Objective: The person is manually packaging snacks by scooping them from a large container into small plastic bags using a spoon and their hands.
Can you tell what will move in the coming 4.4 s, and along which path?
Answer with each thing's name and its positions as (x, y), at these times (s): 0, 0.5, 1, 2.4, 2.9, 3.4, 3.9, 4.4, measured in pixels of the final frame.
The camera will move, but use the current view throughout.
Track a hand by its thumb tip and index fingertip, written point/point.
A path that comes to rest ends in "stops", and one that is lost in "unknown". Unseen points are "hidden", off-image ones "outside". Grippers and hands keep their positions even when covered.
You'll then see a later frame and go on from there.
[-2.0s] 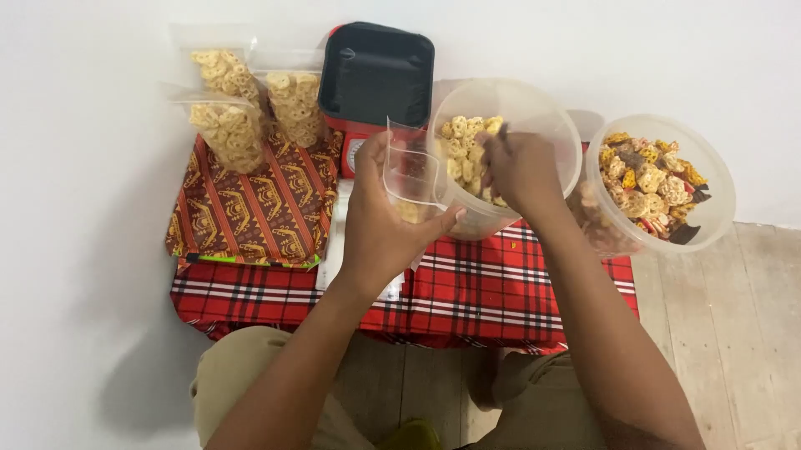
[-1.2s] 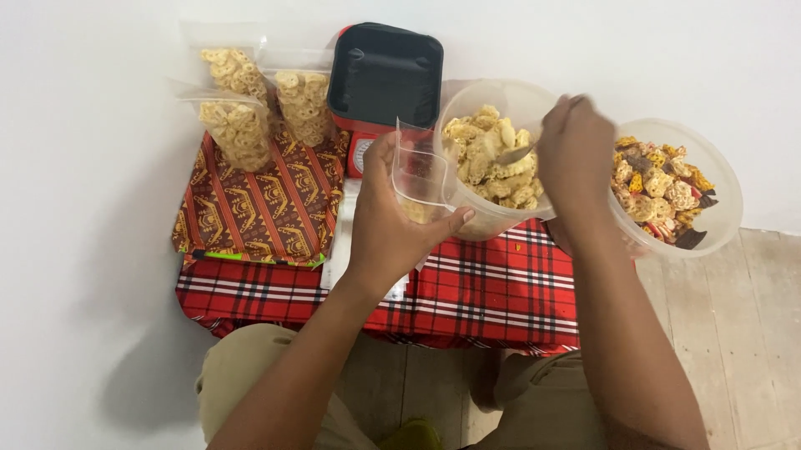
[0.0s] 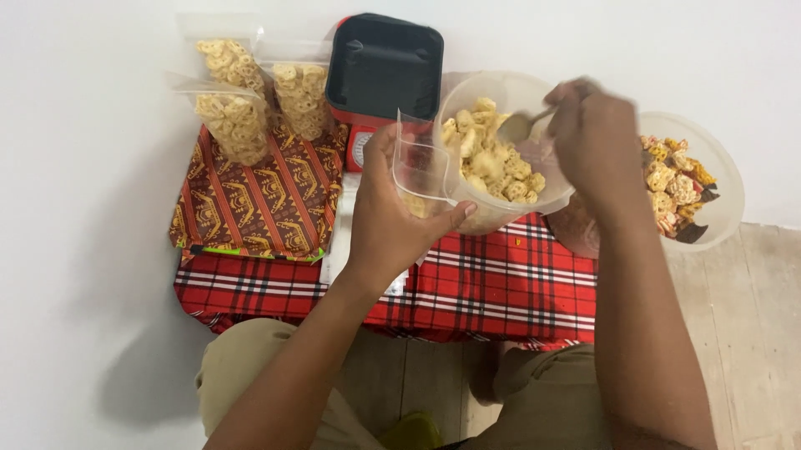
clear plastic zip pouch with a few snacks: (423, 177) (425, 180) (423, 181) (560, 147) (578, 159) (586, 156) (573, 166) (556, 159)
metal spoon: (541, 116) (525, 151) (523, 171) hidden hidden hidden hidden hidden
left hand: (467, 211)/(398, 130) (465, 213)/(398, 131) (468, 217)/(394, 131) (508, 231)/(489, 188) (508, 233)/(503, 194) (505, 231)/(478, 179) (496, 210)/(499, 209) (476, 190)/(453, 179)
right hand: (567, 95)/(547, 102) (537, 127)/(529, 138) (526, 167)/(540, 139) (525, 192)/(522, 174) (563, 177)/(572, 173) (551, 198)/(553, 177) (530, 198)/(533, 186) (531, 193)/(534, 179)

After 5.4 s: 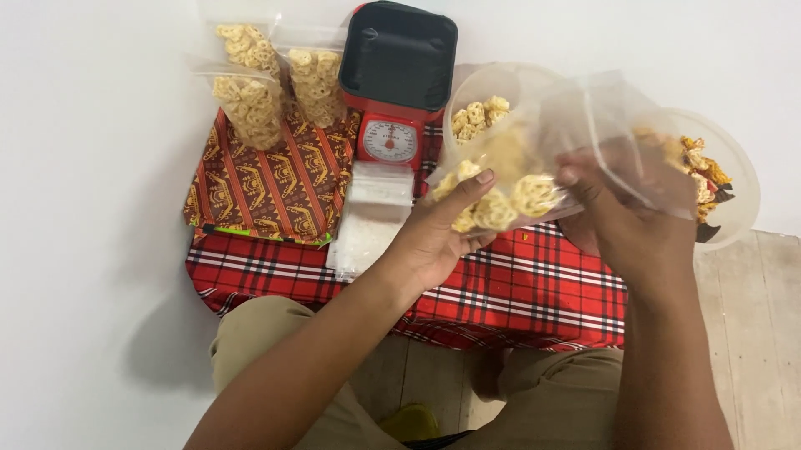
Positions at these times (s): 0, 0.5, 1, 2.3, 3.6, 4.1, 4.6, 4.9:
clear plastic zip pouch with a few snacks: (557, 160) (573, 148) (602, 146) (603, 161) (563, 214) (598, 168) (616, 180) (606, 179)
left hand: (482, 185)/(489, 180) (504, 206)/(478, 164) (501, 216)/(500, 163) (508, 227)/(506, 168) (472, 196)/(495, 198) (517, 229)/(526, 177) (514, 240)/(530, 190) (497, 220)/(510, 175)
right hand: (567, 169)/(569, 163) (570, 179)/(561, 175) (557, 201)/(553, 175) (546, 212)/(554, 188) (521, 225)/(537, 173) (567, 210)/(560, 186) (550, 208)/(551, 198) (574, 199)/(540, 192)

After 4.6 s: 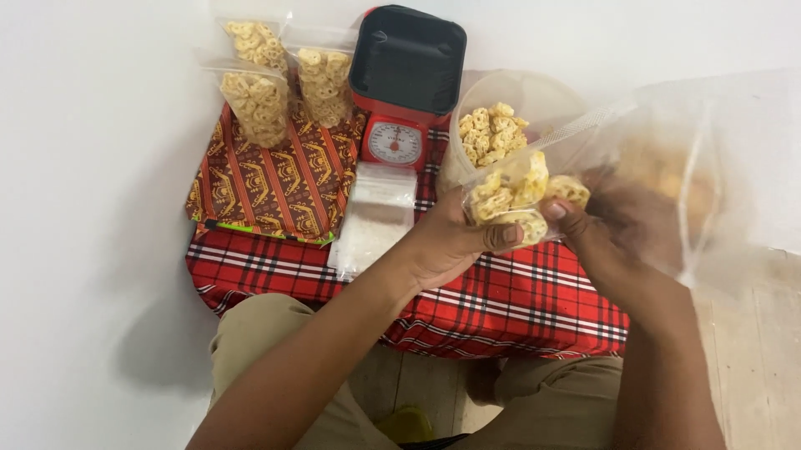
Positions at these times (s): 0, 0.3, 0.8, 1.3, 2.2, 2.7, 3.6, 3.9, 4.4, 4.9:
clear plastic zip pouch with a few snacks: (613, 181) (605, 180) (597, 194) (590, 203) (592, 215) (563, 217) (548, 193) (561, 186) (570, 183) (532, 138)
left hand: (515, 238)/(530, 190) (499, 218)/(511, 175) (497, 206)/(498, 163) (486, 228)/(502, 155) (511, 199)/(483, 160) (518, 227)/(515, 206) (515, 246)/(507, 200) (521, 251)/(505, 192) (522, 196)/(511, 204) (503, 180)/(492, 162)
right hand: (549, 208)/(550, 199) (574, 199)/(541, 192) (536, 218)/(534, 186) (524, 209)/(546, 236) (555, 197)/(578, 199) (537, 223)/(538, 222) (537, 201)/(542, 205) (542, 206)/(548, 187) (532, 207)/(532, 207) (509, 232)/(521, 205)

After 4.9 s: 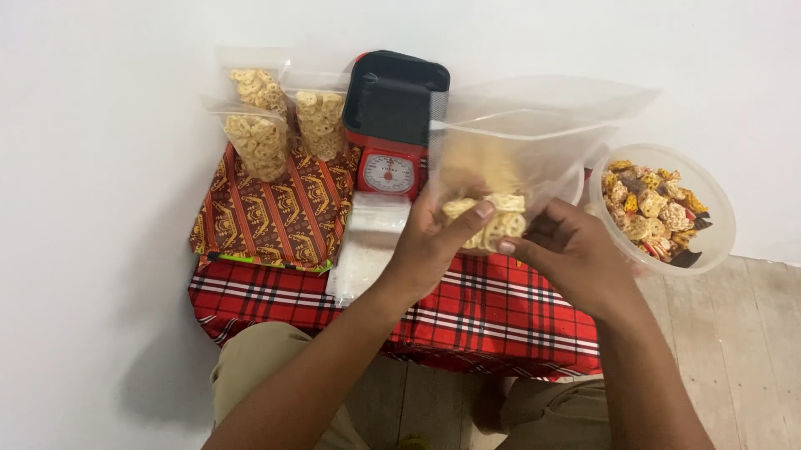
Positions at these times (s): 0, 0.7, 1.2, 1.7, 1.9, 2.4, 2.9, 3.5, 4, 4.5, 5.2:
clear plastic zip pouch with a few snacks: (516, 165) (465, 192) (445, 207) (425, 218) (422, 232) (439, 221) (499, 234) (542, 198) (563, 234) (550, 180) (542, 172)
left hand: (489, 205)/(481, 188) (477, 205)/(470, 181) (485, 210)/(472, 182) (479, 234)/(465, 189) (476, 230)/(456, 190) (477, 230)/(474, 196) (488, 228)/(492, 219) (508, 255)/(477, 202) (503, 262)/(499, 208) (506, 262)/(492, 206) (498, 249)/(482, 206)
right hand: (501, 252)/(511, 226) (488, 250)/(504, 234) (481, 248)/(495, 223) (486, 242)/(511, 208) (484, 249)/(496, 224) (508, 243)/(521, 222) (515, 235)/(505, 220) (529, 222)/(526, 202) (531, 231)/(539, 220) (528, 230)/(523, 220) (522, 230)/(509, 232)

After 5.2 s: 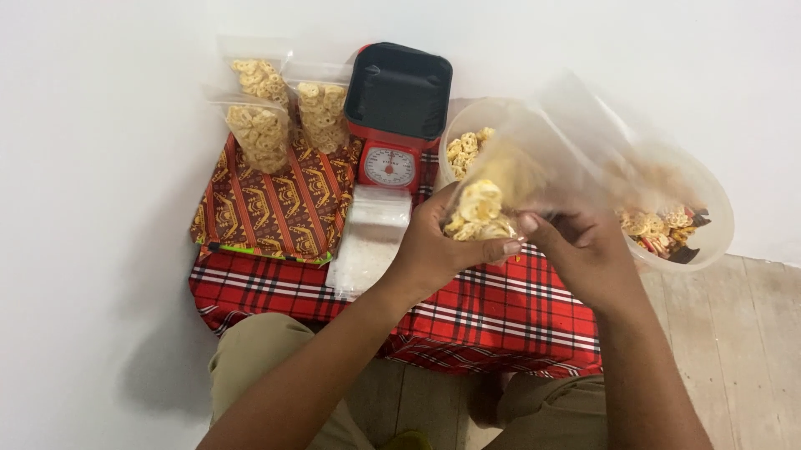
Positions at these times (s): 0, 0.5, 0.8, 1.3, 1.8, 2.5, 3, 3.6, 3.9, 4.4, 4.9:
clear plastic zip pouch with a few snacks: (551, 169) (538, 184) (511, 177) (475, 179) (541, 135) (468, 132) (478, 176) (460, 213) (449, 225) (452, 230) (442, 225)
left hand: (505, 245)/(488, 201) (510, 240)/(493, 207) (491, 249)/(474, 172) (449, 159)/(456, 168) (483, 226)/(468, 158) (442, 213)/(426, 144) (462, 246)/(438, 187) (450, 263)/(422, 193) (481, 262)/(417, 179) (467, 260)/(442, 189) (463, 250)/(436, 183)
right hand: (529, 227)/(515, 228) (507, 230)/(515, 210) (531, 228)/(524, 220) (478, 261)/(480, 226) (510, 238)/(522, 202) (577, 180)/(585, 137) (524, 161)/(524, 137) (486, 200)/(490, 197) (461, 231)/(469, 230) (480, 227)/(477, 225) (535, 217)/(532, 178)

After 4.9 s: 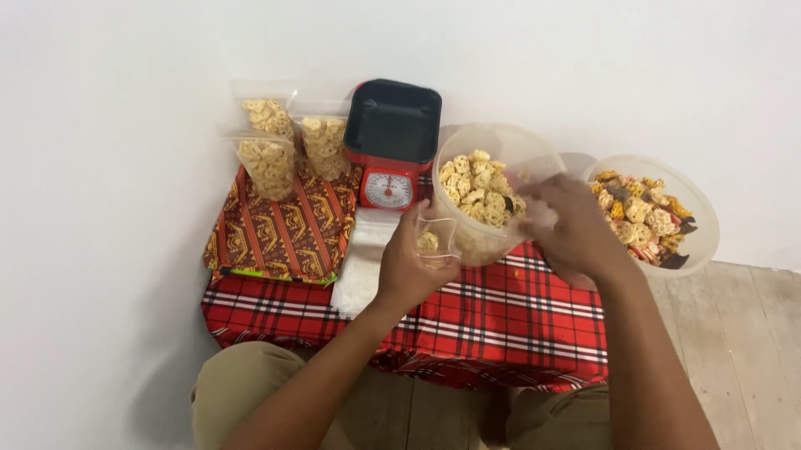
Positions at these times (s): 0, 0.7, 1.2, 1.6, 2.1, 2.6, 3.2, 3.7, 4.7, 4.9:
clear plastic zip pouch with a few snacks: (434, 241) (435, 237) (436, 236) (437, 236) (451, 233) (446, 231) (416, 215) stops
metal spoon: (511, 205) (543, 189) (536, 197) (544, 200) (550, 186) (480, 204) (533, 199) (537, 197) (525, 201) (529, 196)
left hand: (456, 264)/(426, 202) (459, 256)/(423, 196) (462, 257)/(421, 195) (461, 258)/(423, 195) (467, 256)/(433, 194) (472, 258)/(429, 192) (445, 231)/(399, 170) (441, 228)/(396, 171) (443, 228)/(399, 171) (446, 232)/(403, 172)
right hand: (522, 229)/(517, 193) (553, 173)/(555, 171) (569, 175)/(549, 186) (594, 179)/(567, 186) (618, 169)/(593, 169) (506, 191)/(500, 192) (557, 173)/(550, 184) (559, 174)/(552, 182) (575, 172)/(555, 187) (583, 171)/(560, 180)

